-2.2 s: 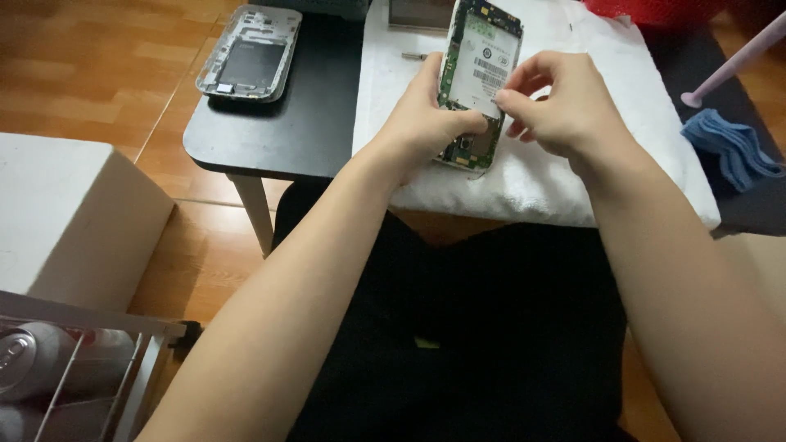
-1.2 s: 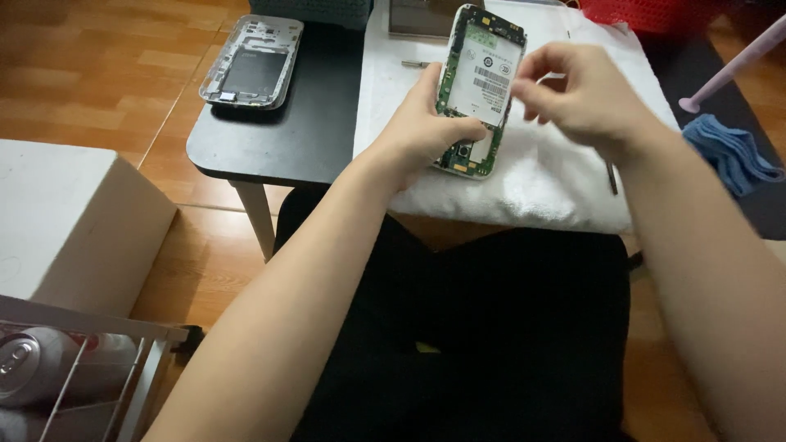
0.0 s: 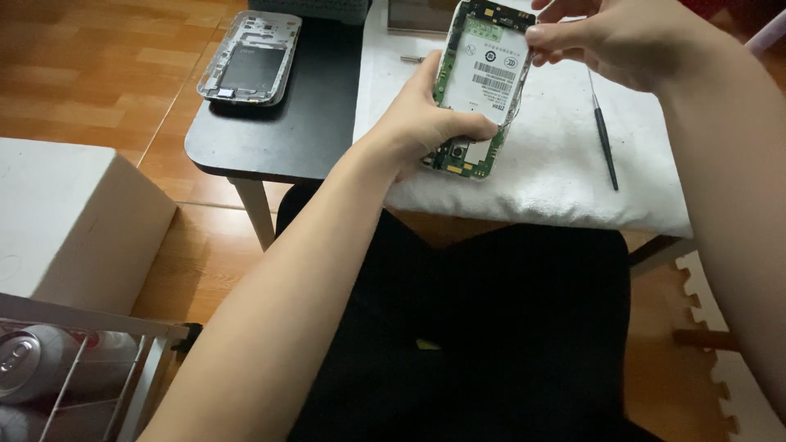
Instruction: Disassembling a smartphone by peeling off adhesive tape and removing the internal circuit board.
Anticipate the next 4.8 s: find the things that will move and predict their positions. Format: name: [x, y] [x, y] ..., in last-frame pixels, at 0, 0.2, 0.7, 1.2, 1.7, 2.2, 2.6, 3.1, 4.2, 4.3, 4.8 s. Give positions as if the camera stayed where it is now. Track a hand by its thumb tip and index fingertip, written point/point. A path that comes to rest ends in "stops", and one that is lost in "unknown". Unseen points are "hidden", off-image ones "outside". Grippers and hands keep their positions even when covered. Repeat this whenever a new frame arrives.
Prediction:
opened smartphone with green circuit board: [481, 88] [480, 93] [480, 92] [473, 84] [471, 82] [474, 88] [461, 104] [451, 125] [442, 141] stops
thin antenna cable: [521, 83] [523, 82] [526, 81] [514, 77] [507, 74] [507, 78] [498, 92] [495, 86] [473, 112] [473, 113] [467, 118]
left hand: [493, 131]/[473, 66] [495, 135]/[471, 77] [493, 135]/[476, 70] [490, 125]/[466, 71] [487, 123]/[465, 69] [501, 81]/[481, 70] [482, 80]/[459, 69] [455, 37]/[447, 39] [455, 80]/[455, 74] stops
right hand: [533, 41]/[526, 27] [530, 42]/[525, 25] [529, 40]/[522, 27] [541, 55]/[532, 74] [500, 116]/[497, 120] [508, 121]/[510, 123] [510, 123]/[516, 125] [492, 127]/[495, 126] [489, 136]/[490, 143] [488, 136]/[488, 142] [478, 155]/[482, 164]

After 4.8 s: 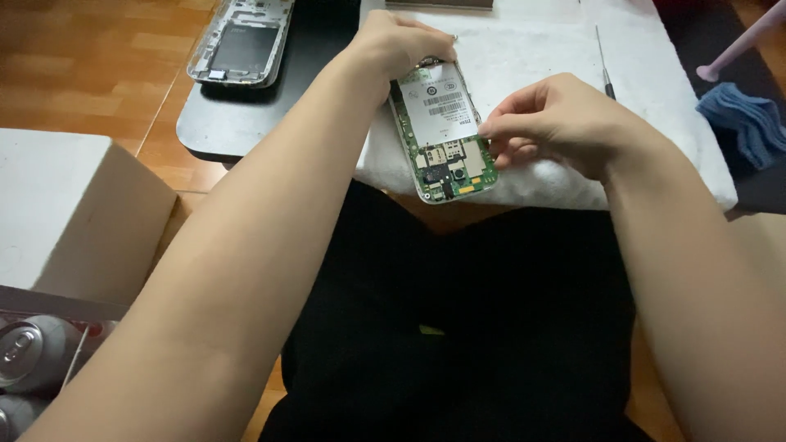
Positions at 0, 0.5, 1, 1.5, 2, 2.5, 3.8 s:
opened smartphone with green circuit board: [442, 123] [441, 123] [439, 121] [447, 126] [447, 126] [466, 130] [502, 54]
thin antenna cable: [468, 93] [469, 94] [468, 92] [457, 88] [494, 79] [522, 51] [583, 66]
left hand: [457, 56]/[449, 46] [457, 58]/[450, 47] [453, 57]/[448, 45] outside [475, 148]/[395, 95] [492, 164]/[443, 50] [499, 44]/[483, 23]
right hand: [480, 133]/[484, 142] [483, 137]/[484, 142] [481, 133]/[479, 144] [478, 129]/[484, 131] [497, 116]/[509, 115] [518, 101]/[518, 95] [540, 84]/[534, 86]

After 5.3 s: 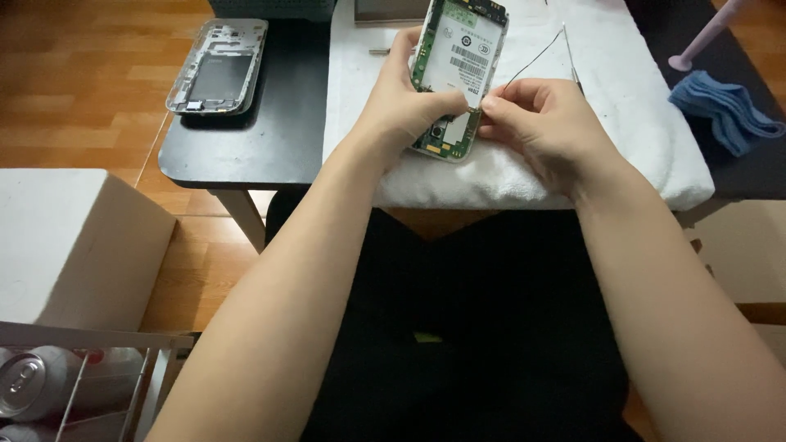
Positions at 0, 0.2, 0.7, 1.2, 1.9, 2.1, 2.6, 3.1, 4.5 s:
thin antenna cable: [528, 66] [529, 65] [528, 67] [527, 67] [532, 69] [538, 68] [541, 68] [542, 79] [535, 75]
left hand: [459, 105]/[440, 42] [460, 104]/[441, 39] [456, 103]/[440, 45] [461, 108]/[442, 48] [469, 106]/[445, 48] [476, 107]/[447, 46] [476, 107]/[448, 46] [479, 108]/[450, 45] [466, 105]/[450, 47]
right hand: [479, 99]/[474, 111] [483, 99]/[478, 108] [482, 100]/[477, 109] [480, 103]/[479, 113] [484, 104]/[486, 111] [487, 100]/[492, 107] [484, 95]/[492, 100] [481, 113]/[487, 110] [480, 112]/[483, 115]

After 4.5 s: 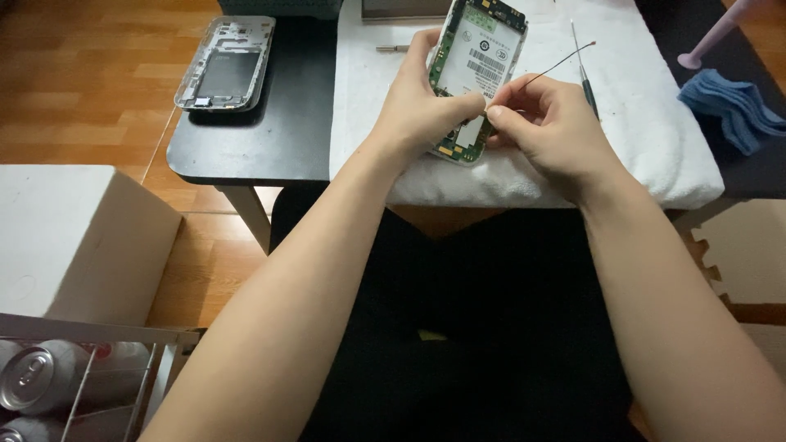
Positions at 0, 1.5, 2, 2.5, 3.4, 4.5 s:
thin antenna cable: [544, 72] [548, 78] [549, 86] [547, 89] [543, 80] [532, 69]
left hand: [475, 103]/[459, 44] [474, 103]/[459, 43] [471, 104]/[458, 45] [486, 110]/[461, 43] [470, 112]/[448, 62] [461, 124]/[444, 62]

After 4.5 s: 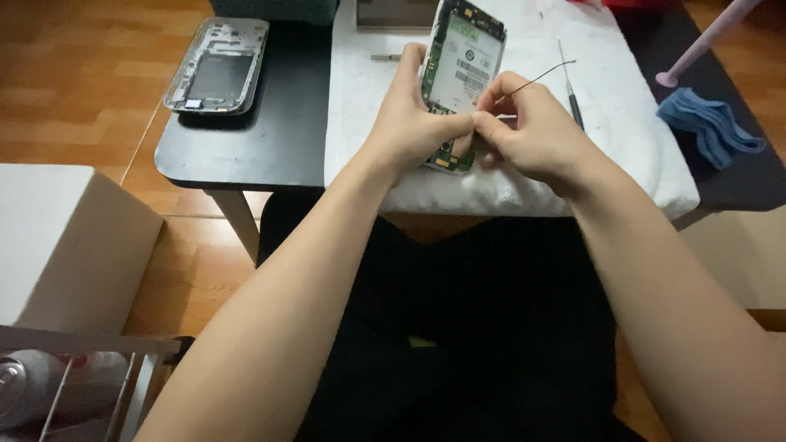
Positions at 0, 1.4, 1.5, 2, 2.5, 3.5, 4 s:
thin antenna cable: [527, 83] [543, 105] [543, 105] [546, 105] [547, 109] [545, 111] [544, 93]
left hand: [458, 133]/[442, 73] [479, 122]/[448, 76] [480, 123]/[449, 76] [474, 123]/[451, 75] [473, 125]/[452, 75] [473, 121]/[452, 77] [481, 119]/[451, 71]
right hand: [474, 117]/[480, 116] [481, 119]/[493, 121] [479, 118]/[492, 122] [478, 115]/[493, 120] [481, 116]/[500, 119] [483, 117]/[500, 121] [486, 118]/[496, 111]

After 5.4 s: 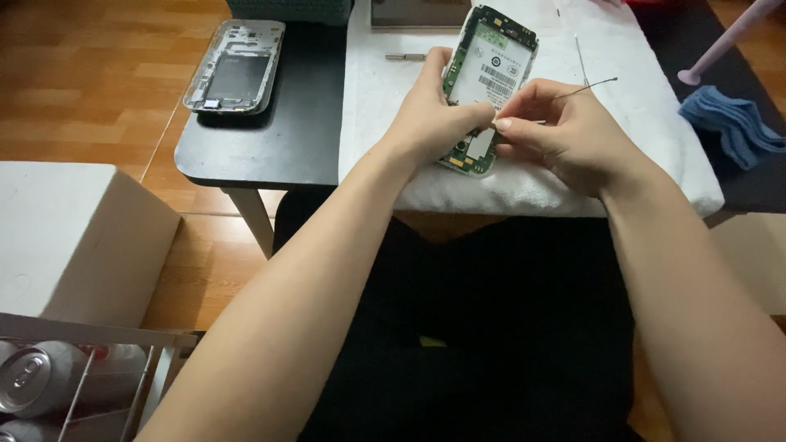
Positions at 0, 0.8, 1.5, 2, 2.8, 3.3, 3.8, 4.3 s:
opened smartphone with green circuit board: [488, 91] [488, 90] [488, 91] [486, 91] [488, 91] [487, 92] [486, 107] [509, 114]
thin antenna cable: [562, 96] [558, 93] [558, 92] [555, 89] [555, 84] [550, 73] [571, 83] [565, 57]
left hand: [485, 115]/[469, 76] [487, 110]/[468, 75] [488, 112]/[468, 77] [488, 111]/[468, 77] [489, 111]/[470, 77] [489, 114]/[469, 76] [482, 109]/[456, 80] [566, 66]/[571, 31]
right hand: [496, 127]/[503, 122] [498, 124]/[503, 120] [497, 126]/[504, 121] [495, 126]/[503, 120] [500, 124]/[508, 108] [496, 126]/[509, 114] [528, 90]/[510, 115] [542, 81]/[532, 144]

